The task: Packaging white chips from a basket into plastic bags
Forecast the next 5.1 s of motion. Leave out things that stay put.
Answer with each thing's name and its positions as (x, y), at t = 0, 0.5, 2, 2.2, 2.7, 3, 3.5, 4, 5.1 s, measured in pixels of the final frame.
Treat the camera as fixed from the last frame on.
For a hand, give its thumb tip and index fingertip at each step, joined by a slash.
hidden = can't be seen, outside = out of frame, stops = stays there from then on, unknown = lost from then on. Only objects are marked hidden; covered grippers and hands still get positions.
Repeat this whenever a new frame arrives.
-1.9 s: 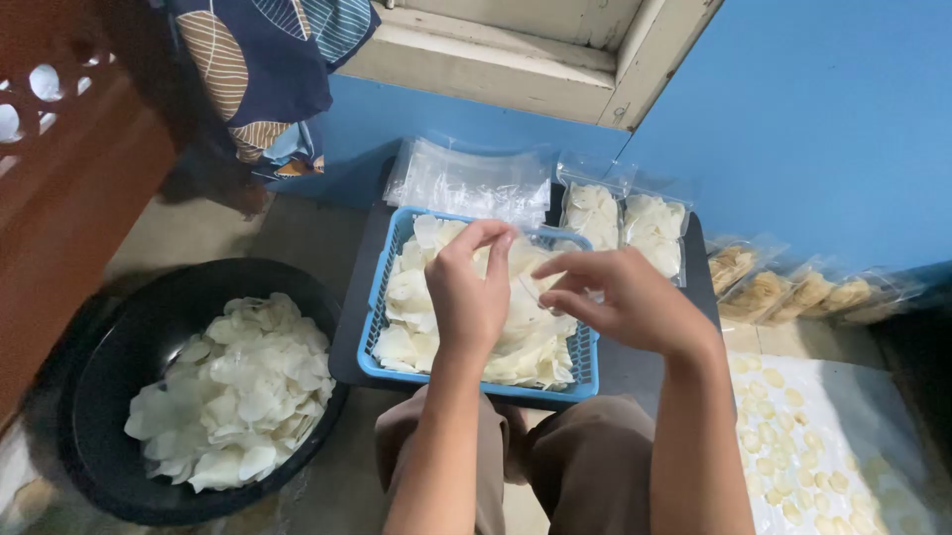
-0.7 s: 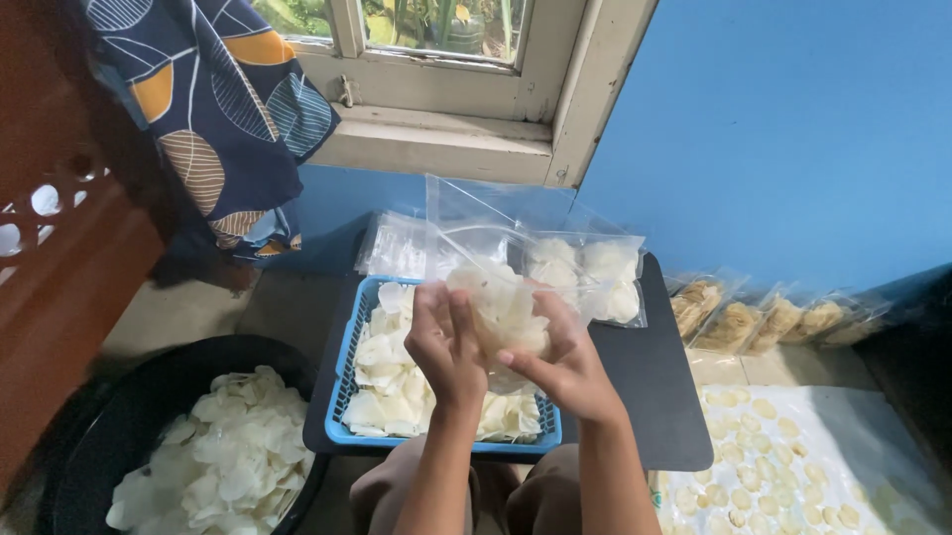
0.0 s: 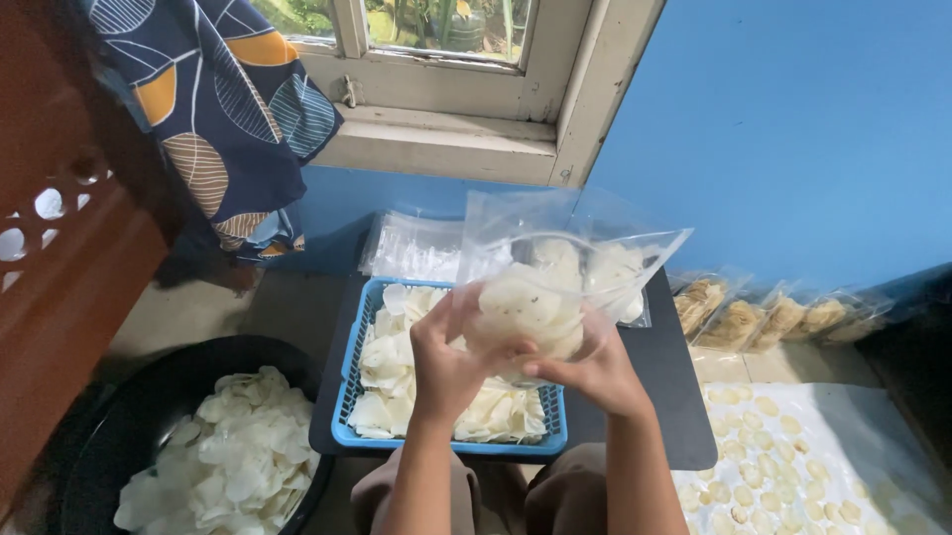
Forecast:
clear zip bag of white chips: (535, 293) (546, 306) (507, 316) (465, 329) (426, 338) (420, 334) (430, 339) (442, 338) (448, 369)
left hand: (549, 347)/(504, 292) (551, 346)/(512, 312) (462, 305)/(479, 279) (401, 291)/(409, 269) (377, 316)/(411, 315) (371, 327)/(407, 303) (387, 331)/(423, 297) (403, 330)/(430, 297) (423, 339)/(433, 299)
right hand: (522, 380)/(532, 306) (530, 363)/(542, 315) (539, 297)/(519, 284) (516, 314)/(513, 313) (505, 361)/(503, 343) (480, 353)/(487, 343) (479, 359)/(485, 354) (477, 324)/(470, 324) (463, 362)/(468, 357)

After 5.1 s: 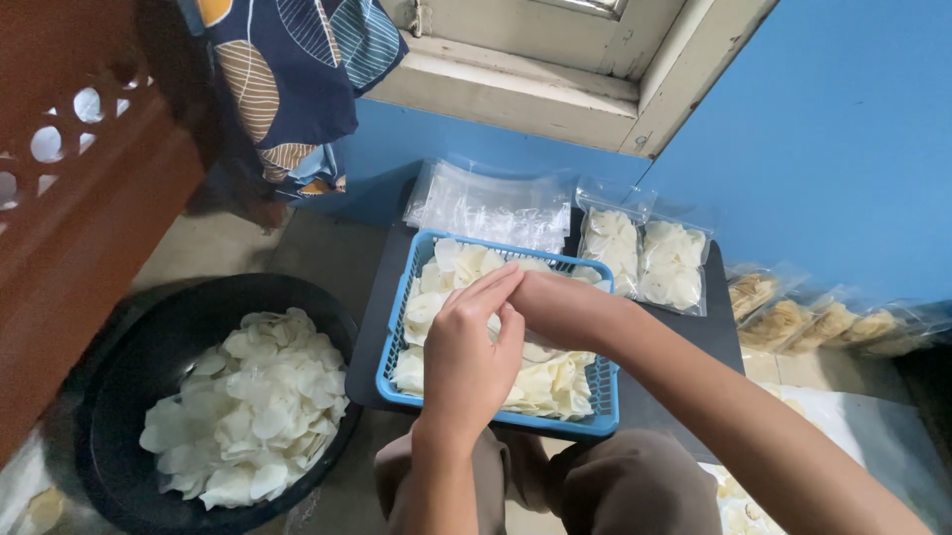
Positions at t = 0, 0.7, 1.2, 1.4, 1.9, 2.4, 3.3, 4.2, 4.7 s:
clear zip bag of white chips: (533, 351) (548, 356) (548, 352) (548, 352) (550, 356) (522, 300) (520, 316) (525, 338) (535, 353)
left hand: (509, 314)/(520, 273) (522, 312)/(543, 282) (523, 307)/(542, 275) (522, 307)/(539, 275) (524, 312)/(546, 277) (478, 296)/(497, 249) (466, 307)/(498, 267) (498, 320)/(510, 279) (507, 315)/(535, 282)
right hand: (529, 342)/(535, 338) (532, 327)/(545, 326) (518, 334)/(529, 337) (526, 325)/(536, 331) (506, 331)/(512, 345) (595, 237)/(582, 237) (572, 308)/(575, 305) (521, 306)/(531, 311) (518, 313)/(515, 327)

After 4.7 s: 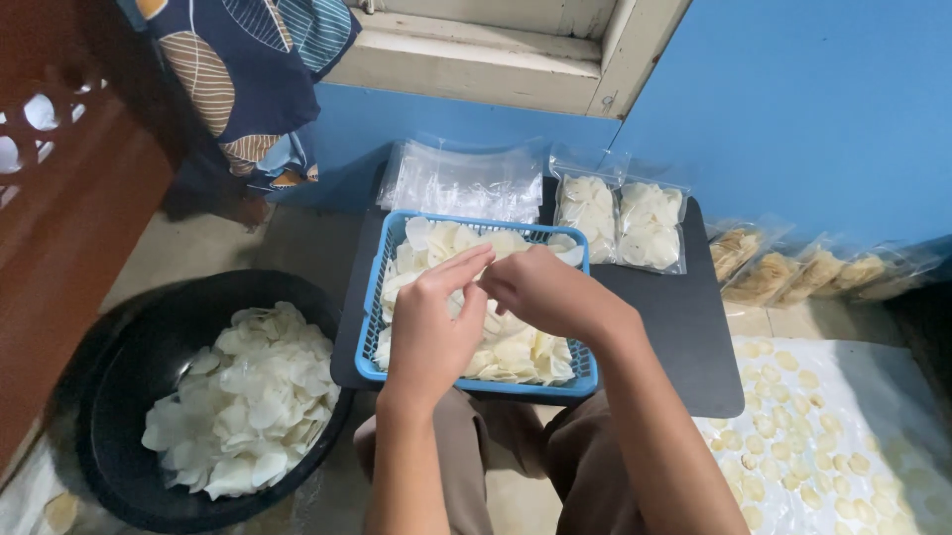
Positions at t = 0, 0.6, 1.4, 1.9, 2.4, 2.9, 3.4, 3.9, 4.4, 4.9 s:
clear zip bag of white chips: (500, 320) (513, 303) (510, 306) (507, 312) (496, 319) (494, 297) (510, 299) (504, 303) (494, 301) (488, 310)
round white chip: hidden hidden hidden (555, 281) (485, 289) hidden hidden hidden hidden hidden
small bunch of white chips: hidden hidden hidden hidden hidden hidden hidden hidden (577, 229) (497, 298)
left hand: (469, 284)/(496, 250) (466, 284)/(470, 256) (476, 275)/(476, 276) (476, 288)/(493, 289) (467, 297)/(500, 271) (456, 287)/(481, 261) (479, 286)/(489, 263) (475, 287)/(484, 264) (461, 301)/(478, 257) (458, 303)/(474, 250)
right hand: (486, 284)/(486, 298) (570, 242)/(559, 235) (525, 345)/(527, 350) (586, 268)/(588, 262) (514, 295)/(499, 304) (573, 225)/(556, 221) (554, 373)/(541, 352) (549, 346)/(552, 344) (583, 235)/(604, 195) (512, 284)/(496, 286)

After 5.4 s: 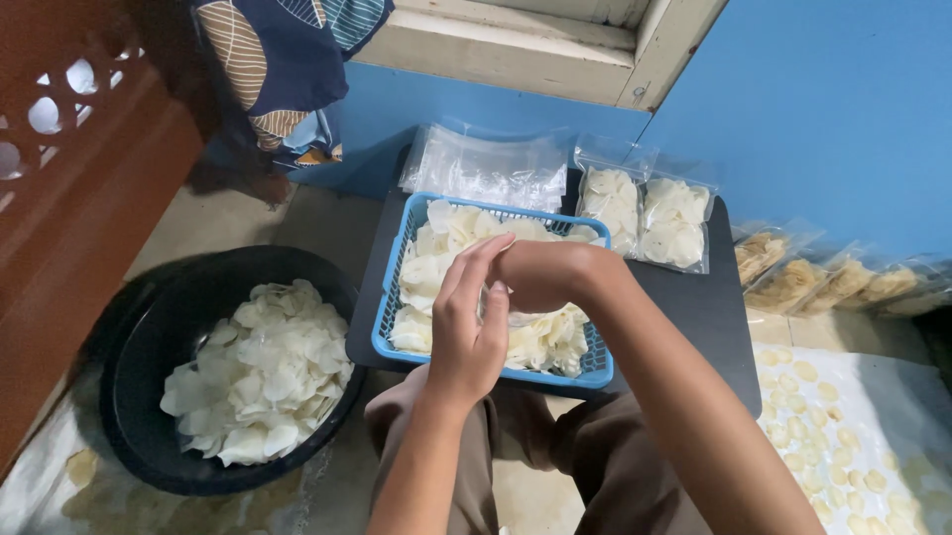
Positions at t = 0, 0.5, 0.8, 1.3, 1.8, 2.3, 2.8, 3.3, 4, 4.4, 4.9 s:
clear zip bag of white chips: (521, 305) (519, 311) (521, 316) (532, 310) (518, 286) (568, 263) (558, 277) (551, 279) (540, 287) (550, 278) (585, 236)
left hand: (497, 282)/(518, 232) (494, 280)/(512, 231) (499, 280)/(515, 233) (500, 286)/(527, 242) (489, 270)/(480, 214) (588, 315)/(550, 249) (586, 338)/(538, 238) (576, 317)/(550, 295) (554, 321)/(530, 246) (491, 258)/(527, 221) (601, 337)/(550, 240)
right hand: (513, 305)/(514, 298) (505, 300)/(499, 292) (510, 293)/(504, 290) (539, 308)/(526, 309) (534, 318)/(543, 241) (636, 257)/(630, 199) (573, 292)/(569, 252) (596, 283)/(596, 283) (602, 270)/(587, 280) (606, 251)/(572, 223) (687, 233)/(649, 196)

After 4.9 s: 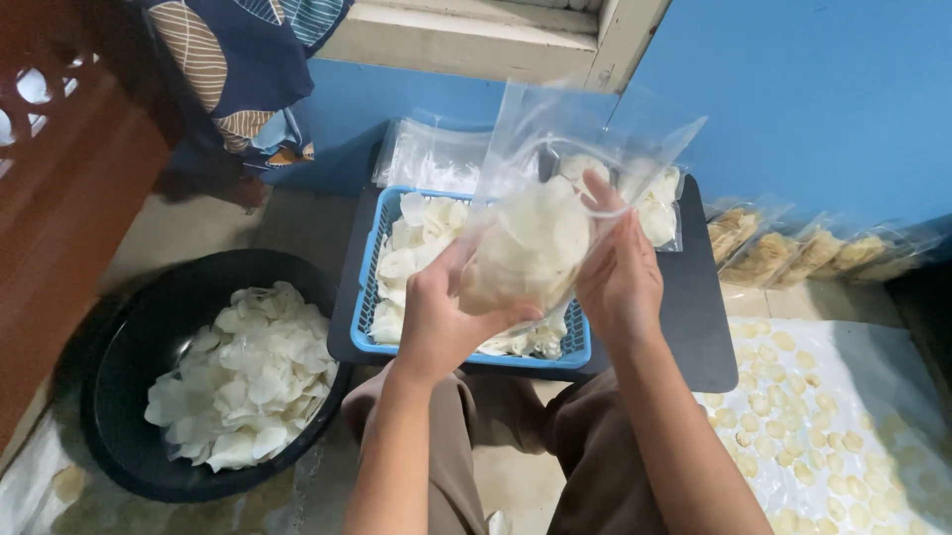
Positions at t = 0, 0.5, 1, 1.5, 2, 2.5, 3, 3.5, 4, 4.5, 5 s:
clear zip bag of white chips: (538, 223) (540, 237) (540, 241) (528, 234) (519, 236) (521, 258) (514, 257) (481, 239) (456, 219) (495, 235) (508, 250)
left hand: (555, 322)/(504, 229) (543, 304)/(499, 273) (525, 304)/(494, 256) (454, 257)/(497, 236) (445, 248)/(469, 197) (549, 323)/(502, 259) (541, 319)/(496, 254) (513, 314)/(467, 237) (507, 272)/(447, 243) (536, 278)/(471, 237) (539, 302)/(481, 229)
right hand: (638, 216)/(601, 181) (532, 321)/(538, 263) (531, 307)/(543, 234) (580, 234)/(560, 214) (595, 230)/(580, 210) (539, 305)/(541, 206) (551, 300)/(547, 190) (565, 249)/(527, 208) (572, 228)/(549, 193) (546, 228)/(531, 189) (546, 248)/(530, 220)

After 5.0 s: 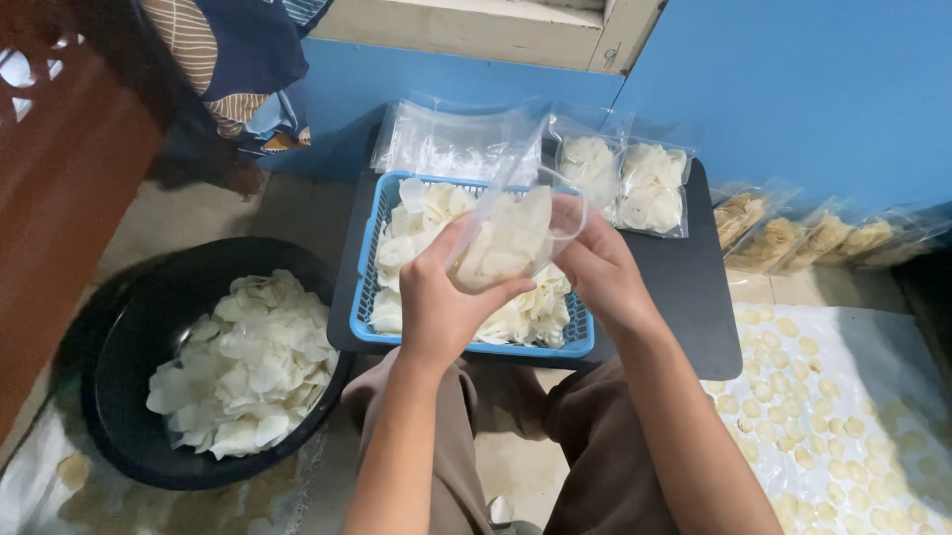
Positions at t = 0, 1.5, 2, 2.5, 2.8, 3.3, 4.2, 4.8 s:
clear zip bag of white chips: (509, 235) (470, 279) (467, 288) (454, 306) (451, 310) (452, 302) (467, 288) (469, 290)
left hand: (542, 288)/(481, 214) (422, 284)/(413, 269) (416, 292)/(438, 266) (425, 289)/(448, 269) (426, 288)/(448, 281) (419, 286)/(431, 281) (425, 279)/(434, 272) (425, 281)/(437, 282)
right hand: (548, 233)/(532, 203) (535, 279)/(537, 269) (571, 210)/(567, 195) (474, 283)/(455, 299) (481, 293)/(470, 306) (465, 283)/(459, 311) (532, 307)/(551, 277) (549, 299)/(545, 296)

